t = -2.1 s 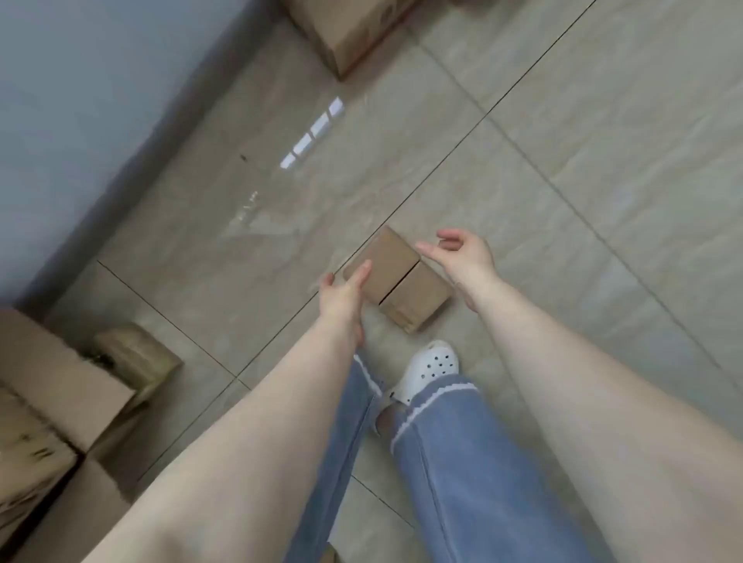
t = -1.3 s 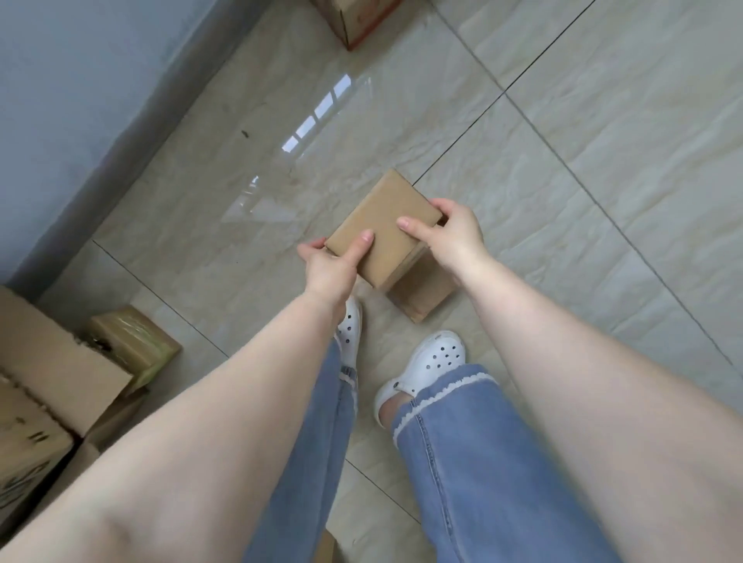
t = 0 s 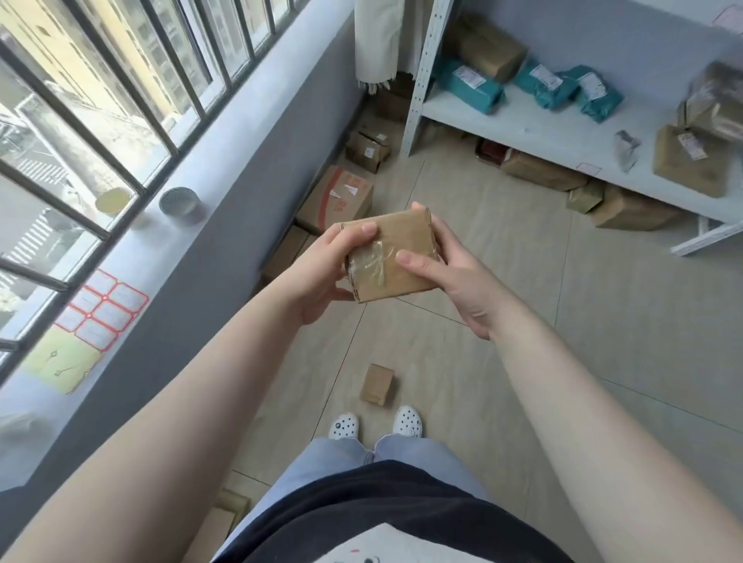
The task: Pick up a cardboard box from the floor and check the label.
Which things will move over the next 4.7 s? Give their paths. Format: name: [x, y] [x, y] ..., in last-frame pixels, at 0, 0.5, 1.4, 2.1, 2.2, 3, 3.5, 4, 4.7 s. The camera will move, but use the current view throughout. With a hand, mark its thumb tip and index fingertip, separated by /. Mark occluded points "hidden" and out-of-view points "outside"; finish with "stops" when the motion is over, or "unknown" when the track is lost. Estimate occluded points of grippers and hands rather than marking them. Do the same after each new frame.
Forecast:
small cardboard box with white shipping label: [392, 254] [392, 238] [415, 245] [395, 200] [408, 208] [436, 222] [552, 231] [700, 234] [707, 79]
left hand: [381, 228]/[386, 231] [377, 220]/[385, 248] [429, 231]/[382, 183] [422, 211]/[383, 184] [425, 222]/[402, 183] [430, 233]/[430, 197] [546, 238]/[542, 209] [700, 239]/[685, 215] [706, 82]/[694, 69]
right hand: [395, 253]/[411, 209] [393, 227]/[404, 188] [431, 218]/[445, 192] [435, 217]/[467, 199] [431, 217]/[452, 197] [443, 228]/[441, 217] [559, 241]/[554, 226] [710, 242]/[700, 230] [712, 86]/[706, 83]

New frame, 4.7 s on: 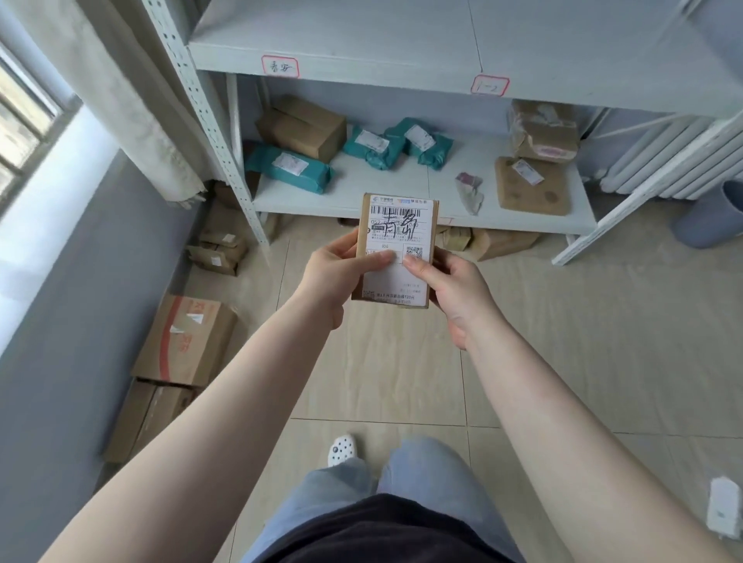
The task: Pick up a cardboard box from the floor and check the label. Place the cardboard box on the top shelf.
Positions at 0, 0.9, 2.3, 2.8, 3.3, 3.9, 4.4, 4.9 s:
small cardboard box with white shipping label: [396, 250] [392, 42] outside outside outside outside outside outside
left hand: [393, 256]/[387, 231] [390, 42]/[382, 35] outside outside outside outside outside outside
right hand: [403, 258]/[403, 247] [398, 42]/[396, 40] outside outside outside outside outside outside

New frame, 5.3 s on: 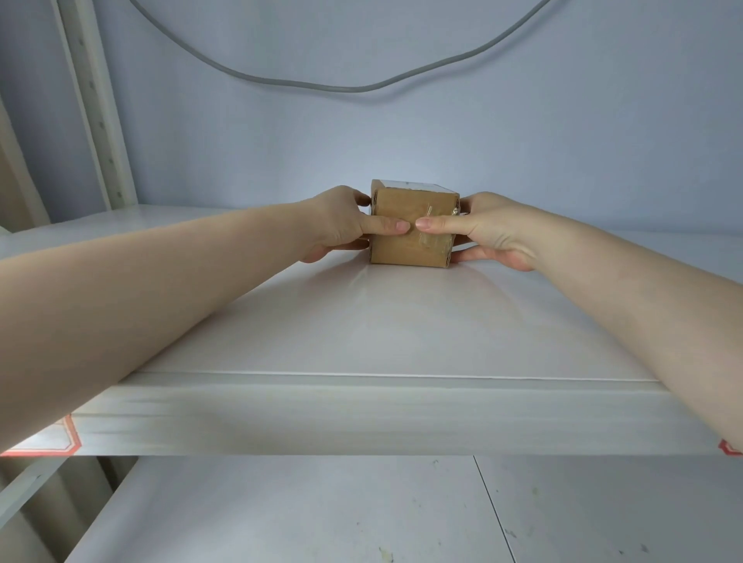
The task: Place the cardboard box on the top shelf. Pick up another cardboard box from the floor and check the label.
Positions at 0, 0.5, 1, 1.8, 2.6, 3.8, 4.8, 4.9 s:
left hand: [413, 228]/[381, 205] [409, 222]/[376, 209] [414, 218]/[376, 208] [408, 220]/[371, 199] [190, 516]/[185, 469] unknown
right hand: [413, 228]/[418, 222] [408, 223]/[421, 221] [409, 222]/[419, 220] [424, 203]/[459, 187] [338, 485]/[329, 476] unknown

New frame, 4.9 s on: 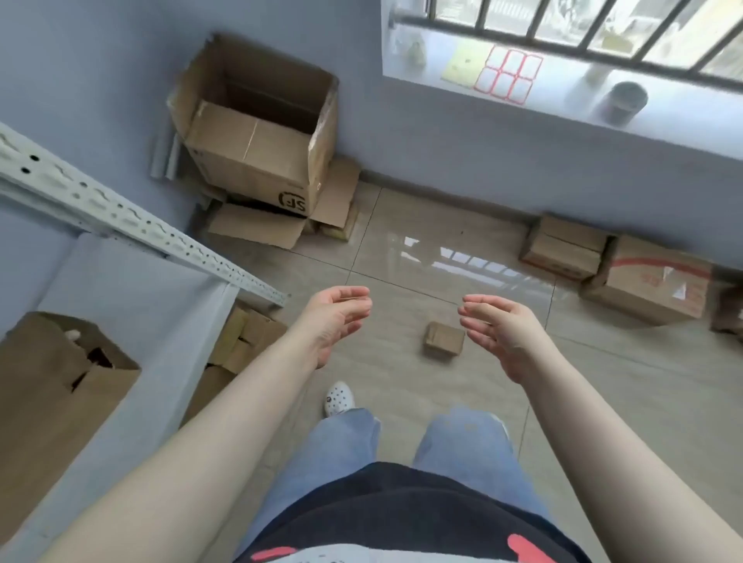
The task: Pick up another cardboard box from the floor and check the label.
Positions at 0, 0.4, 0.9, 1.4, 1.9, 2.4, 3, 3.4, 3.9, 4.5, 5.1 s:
small creased cardboard box with scribbled number on label: [443, 340] [443, 340] [443, 340] [443, 340] [443, 340] [443, 340] [528, 326] [648, 284] [742, 239] outside outside
left hand: [371, 304]/[369, 292] [375, 241]/[376, 233] [465, 214]/[469, 211] [497, 254]/[495, 258] [460, 321]/[459, 309] [456, 336]/[452, 324] [563, 313]/[544, 302] [684, 241]/outside outside outside outside
right hand: [464, 308]/[462, 300] [434, 266]/[437, 261] [502, 243]/[503, 247] [502, 320]/[498, 334] [454, 347]/[444, 362] [450, 341]/[447, 341] [548, 319]/[548, 336] [708, 269]/[699, 271] outside outside outside

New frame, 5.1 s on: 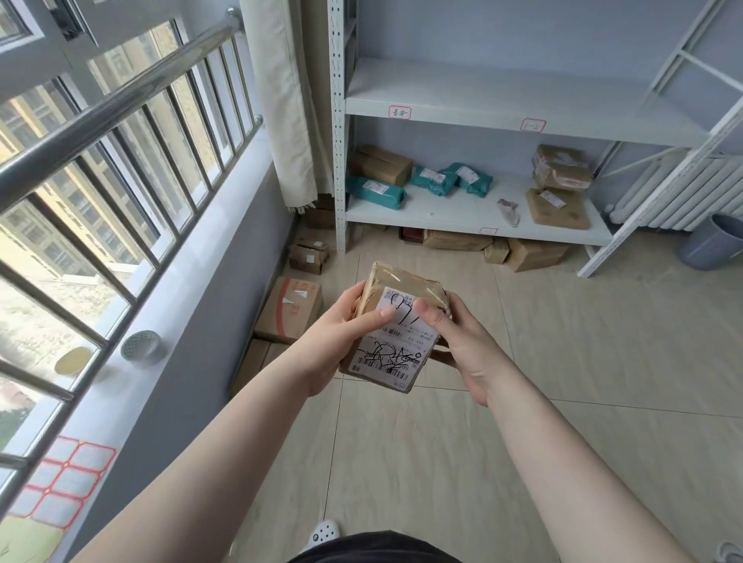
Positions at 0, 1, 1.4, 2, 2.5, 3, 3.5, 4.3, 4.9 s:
small creased cardboard box with scribbled number on label: [395, 329] [393, 308] [385, 303] [395, 304] [390, 305] [397, 294] [447, 227] [447, 134] [462, 73]
left hand: [395, 308]/[393, 291] [409, 303]/[334, 312] [408, 314]/[393, 303] [399, 313]/[394, 289] [387, 310]/[389, 298] [393, 303]/[395, 292] [445, 235]/[443, 228] [446, 140]/[445, 134] [463, 77]/[462, 70]
right hand: [409, 304]/[411, 295] [414, 309]/[425, 310] [416, 311]/[439, 296] [405, 313]/[405, 305] [397, 311]/[401, 302] [405, 296]/[410, 285] [456, 228]/[456, 222] [451, 138]/[452, 137] [468, 76]/[467, 78]

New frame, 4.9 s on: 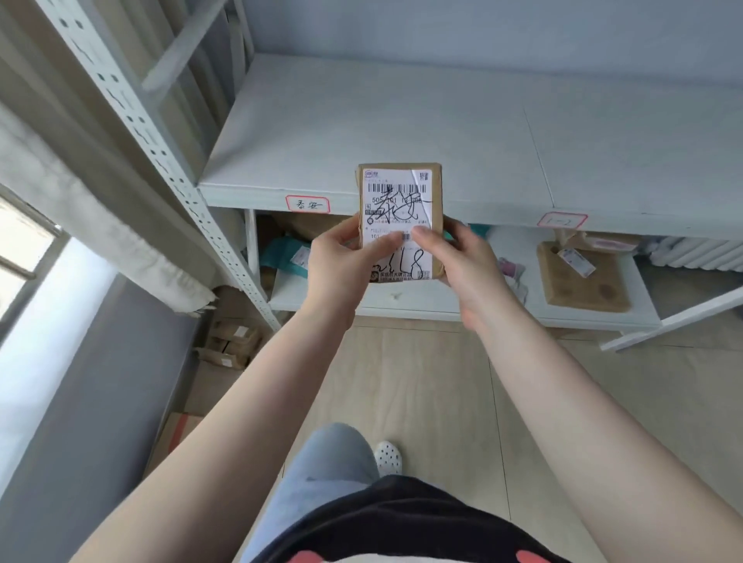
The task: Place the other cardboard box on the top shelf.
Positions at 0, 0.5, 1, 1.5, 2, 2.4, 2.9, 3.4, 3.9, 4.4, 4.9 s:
small creased cardboard box with scribbled number on label: [399, 222] [399, 116] [417, 85] [423, 94] [418, 102] [419, 105] [421, 87] stops
left hand: [400, 237]/[396, 220] [396, 125]/[392, 115] [416, 87]/[414, 83] [423, 90]/[419, 95] [418, 96]/[414, 105] [415, 128]/[398, 101] [418, 107]/[411, 89] [418, 101]/[411, 89] [418, 99]/[411, 85] [419, 101]/[409, 86] [422, 105]/[398, 88]
right hand: [414, 229]/[417, 213] [409, 123]/[413, 118] [428, 88]/[429, 88] [431, 85]/[425, 97] [421, 95]/[419, 106] [424, 130]/[436, 115] [426, 111]/[429, 100] [427, 108]/[430, 100] [426, 106]/[430, 99] stops

